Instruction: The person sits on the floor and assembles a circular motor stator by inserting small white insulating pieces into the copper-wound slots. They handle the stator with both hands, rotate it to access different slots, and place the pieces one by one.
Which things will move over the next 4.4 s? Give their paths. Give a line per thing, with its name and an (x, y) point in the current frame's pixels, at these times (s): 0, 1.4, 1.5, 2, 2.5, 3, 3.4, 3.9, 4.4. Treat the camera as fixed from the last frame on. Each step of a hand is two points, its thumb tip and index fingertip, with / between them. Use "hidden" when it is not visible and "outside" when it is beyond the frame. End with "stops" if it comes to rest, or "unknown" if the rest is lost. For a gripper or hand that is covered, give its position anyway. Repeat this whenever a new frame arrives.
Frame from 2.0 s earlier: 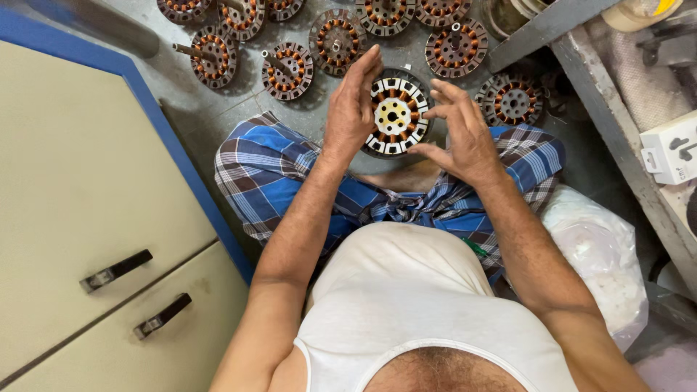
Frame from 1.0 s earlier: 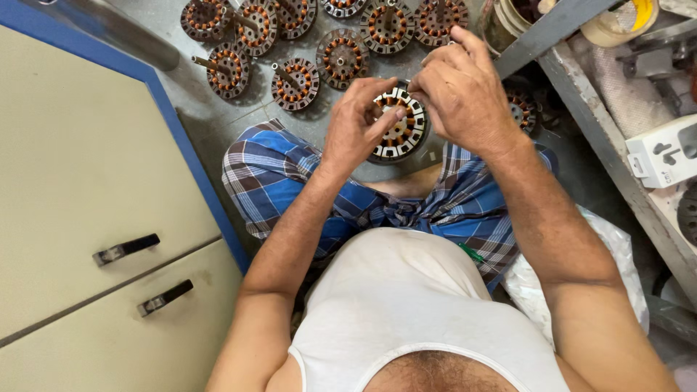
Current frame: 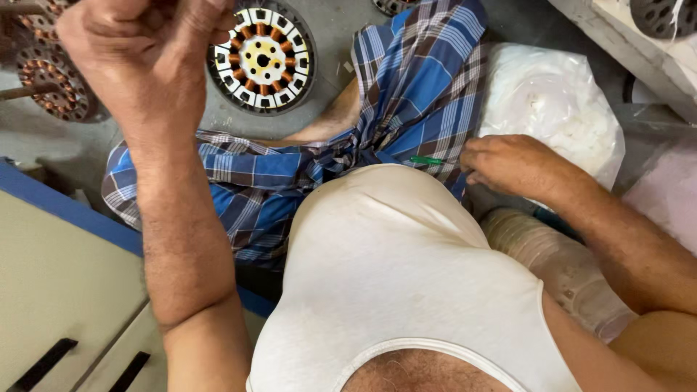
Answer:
blue-handled scissors: hidden hidden hidden hidden (465, 85) (361, 21) (395, 24) (445, 166) (411, 188)
left hand: outside/(202, 15) outside outside outside outside outside outside outside (356, 129)/(348, 136)
right hand: (470, 184)/(462, 166) (464, 175)/(470, 150) (478, 181)/(486, 154) (516, 223)/(534, 185) (488, 149)/(487, 57) (452, 90)/outside (477, 96)/outside (465, 204)/(450, 155) (357, 131)/(348, 104)

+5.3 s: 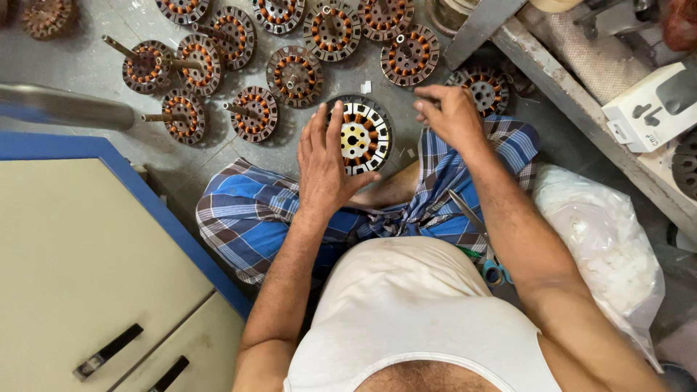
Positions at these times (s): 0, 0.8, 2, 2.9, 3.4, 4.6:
copper-wound stator with white insulation: (358, 138) (367, 148) (380, 132) (374, 133) stops
left hand: (380, 181)/(338, 107) (388, 185)/(335, 99) (362, 147)/(358, 126) (367, 143)/(362, 124) (366, 144)/(361, 124) (403, 173)/(405, 167)
right hand: (419, 107)/(419, 94) (404, 157)/(411, 130) (399, 102)/(397, 88) (395, 128)/(386, 125) (398, 170)/(396, 166) (511, 163)/(514, 159)

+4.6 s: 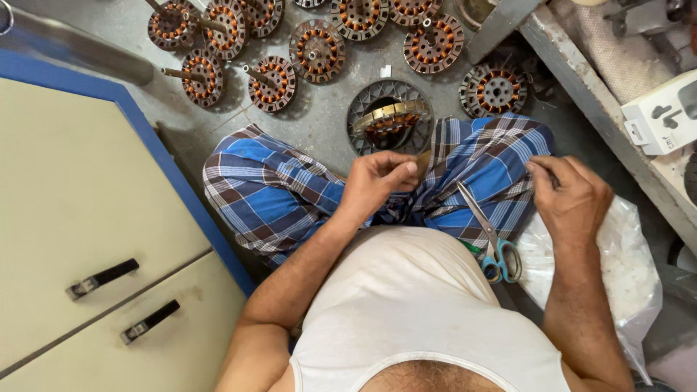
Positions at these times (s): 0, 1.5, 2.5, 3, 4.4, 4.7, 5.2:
copper-wound stator with white insulation: (390, 120) (421, 124) (418, 97) (412, 95) (407, 93) (409, 92) (413, 90)
left hand: (414, 163)/(416, 160) (410, 156)/(408, 155) (397, 121)/(410, 109) (396, 118)/(412, 103) (392, 118)/(407, 106) (397, 117)/(406, 105) (399, 115)/(408, 105)
right hand: (521, 166)/(525, 162) (459, 171)/(460, 160) (459, 160)/(463, 149) (455, 161)/(459, 145) (411, 112)/(412, 110) (413, 114)/(413, 108) (414, 109)/(408, 119)

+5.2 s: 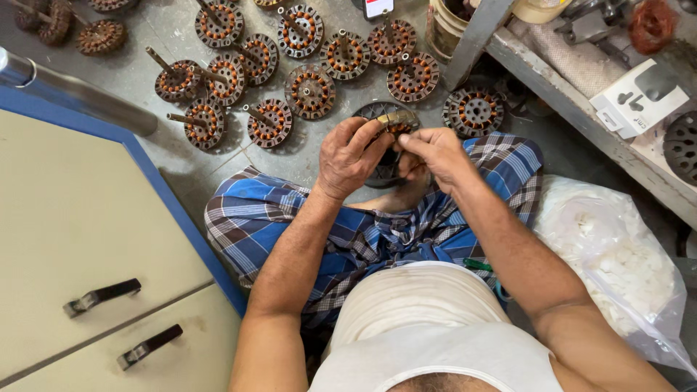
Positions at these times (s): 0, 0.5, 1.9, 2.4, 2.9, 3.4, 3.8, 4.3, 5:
right hand: (400, 140)/(396, 149) (400, 139)/(397, 143) (450, 157)/(455, 153) (439, 154)/(445, 143) (403, 143)/(400, 151) (400, 141)/(402, 150) (401, 154)/(410, 147) (407, 146)/(414, 140) (402, 152)/(409, 146)

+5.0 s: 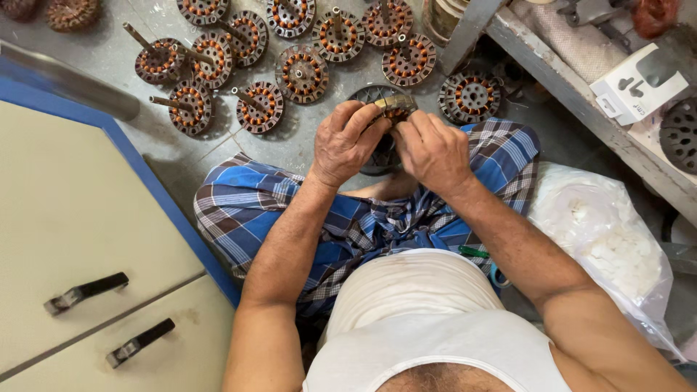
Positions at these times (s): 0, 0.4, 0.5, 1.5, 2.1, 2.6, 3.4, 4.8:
right hand: (397, 134)/(404, 128) (409, 135)/(416, 120) (408, 139)/(414, 118) (400, 124)/(396, 137) (401, 126)/(400, 152) (399, 125)/(398, 135) (396, 141)/(406, 130) (395, 133)/(401, 125)

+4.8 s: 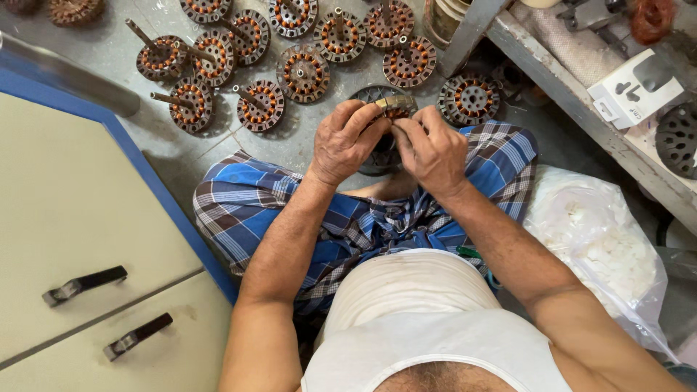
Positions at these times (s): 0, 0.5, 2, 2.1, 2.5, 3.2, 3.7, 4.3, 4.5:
left hand: (383, 129)/(387, 119) (383, 129)/(386, 120) (383, 131)/(384, 127) (385, 132)/(386, 125) (382, 119)/(380, 104) (384, 121)/(375, 100) (378, 115)/(375, 99) (366, 112)/(368, 98) (368, 113)/(371, 102)
right hand: (396, 131)/(403, 124) (401, 125)/(401, 132) (377, 92)/(379, 81) (375, 97)/(377, 86) (376, 76)/(381, 68) (396, 112)/(384, 108) (404, 90)/(401, 86) (418, 114)/(419, 108) (427, 105)/(428, 101)

